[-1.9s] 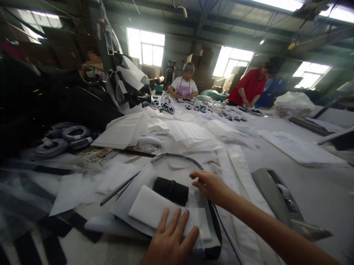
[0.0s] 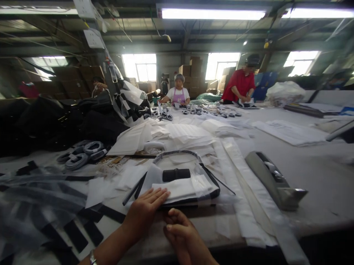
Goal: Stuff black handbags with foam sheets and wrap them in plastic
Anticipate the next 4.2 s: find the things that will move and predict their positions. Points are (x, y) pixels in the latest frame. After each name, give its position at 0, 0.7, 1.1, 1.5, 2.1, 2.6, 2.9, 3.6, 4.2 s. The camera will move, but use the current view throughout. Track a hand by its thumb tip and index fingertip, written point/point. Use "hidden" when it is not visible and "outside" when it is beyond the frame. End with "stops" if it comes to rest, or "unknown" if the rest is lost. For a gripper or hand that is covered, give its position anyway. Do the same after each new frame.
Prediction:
black handbag with white foam padding: (177, 184) (182, 174) (180, 169) (175, 162) (173, 160) (172, 158) (171, 161) (171, 158) (174, 159)
clear plastic strip: (223, 197) (223, 197) (223, 197) (208, 214) (199, 198) (196, 199) (191, 188) (184, 205) (185, 188)
left hand: (156, 201)/(170, 193) (166, 205)/(167, 185) (151, 194)/(161, 174) (151, 190)/(155, 167) (149, 192)/(154, 169) (147, 190)/(152, 167) (148, 190)/(152, 167) (148, 189)/(152, 166) (151, 189)/(156, 167)
right hand: (170, 231)/(172, 214) (173, 218)/(173, 205) (211, 224)/(211, 201) (202, 226)/(196, 214) (202, 155)/(201, 156) (189, 161)/(188, 154) (196, 233)/(188, 207) (170, 174)/(170, 175) (182, 221)/(179, 195)

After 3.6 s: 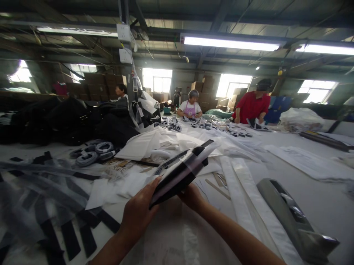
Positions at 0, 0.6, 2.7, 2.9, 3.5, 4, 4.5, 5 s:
black handbag with white foam padding: (178, 171) (181, 173) hidden (206, 224) (211, 222) (212, 226) (213, 226) (208, 228)
clear plastic strip: (190, 228) (194, 208) (177, 169) (181, 170) (187, 226) (190, 242) (195, 237) (186, 223)
right hand: (174, 188)/(174, 189) (182, 246)/(182, 214) (177, 169)/(176, 171) (175, 169)/(174, 176) (197, 244)/(182, 241) (205, 256)/(192, 253) outside (189, 201)/(191, 208)

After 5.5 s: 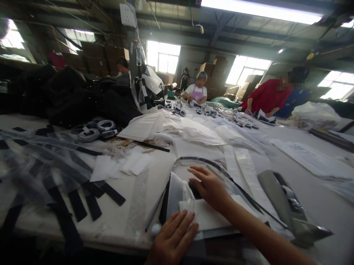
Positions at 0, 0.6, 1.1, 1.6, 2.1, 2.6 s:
black handbag with white foam padding: (205, 211) (211, 207) (211, 206) (211, 207) (209, 206) (209, 205)
clear plastic strip: (188, 205) (191, 244) (191, 257) (196, 263) (197, 257) (198, 253)
right hand: (193, 182)/(188, 175) outside outside outside outside outside

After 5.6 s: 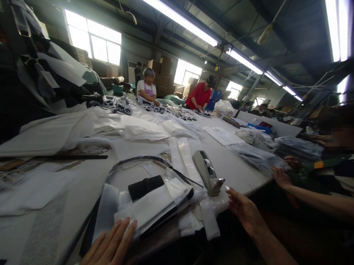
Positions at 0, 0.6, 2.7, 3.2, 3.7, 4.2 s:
black handbag with white foam padding: hidden (147, 203) (136, 202) (139, 202) (142, 201) (141, 204)
piece of clear tape: (226, 189) (228, 194) (125, 199) (126, 204) hidden hidden
right hand: (229, 189)/(227, 191) (235, 194)/(232, 194) (120, 196)/(127, 188) (122, 204)/(127, 193) (115, 197)/(113, 186) (123, 209)/(113, 184)

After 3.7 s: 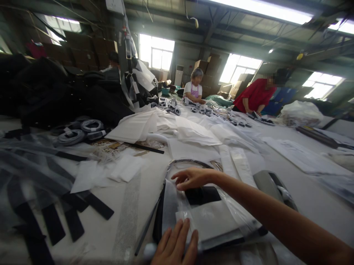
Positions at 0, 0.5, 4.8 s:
coiled strap in plastic wrap: (95, 135) (95, 135) (92, 127)
left hand: (188, 248)/(197, 232) (187, 253)/(197, 235) (102, 124)/(100, 123)
right hand: (178, 196)/(172, 183) (184, 210)/(172, 180) unknown

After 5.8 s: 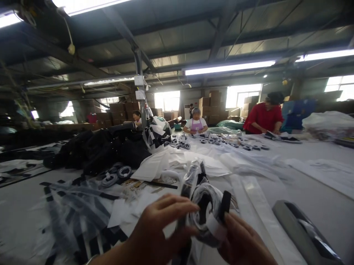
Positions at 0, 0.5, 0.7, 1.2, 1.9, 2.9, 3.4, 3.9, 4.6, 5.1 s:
coiled strap in plastic wrap: (209, 212) (193, 180) (194, 180) (201, 180) (195, 177) (198, 176) (202, 176) (196, 176) (195, 175) (198, 172)
brown cardboard strip: hidden hidden hidden hidden (216, 210) (206, 193) (199, 181) (190, 176) stops
left hand: (192, 222)/(198, 202) (194, 169)/(194, 175) (194, 171)/(190, 173) (196, 173)/(197, 183) (190, 172)/(188, 179) (195, 172)/(194, 179) (198, 173)/(199, 178) (192, 173)/(183, 166) (194, 174)/(191, 169) (198, 178)/(194, 176)

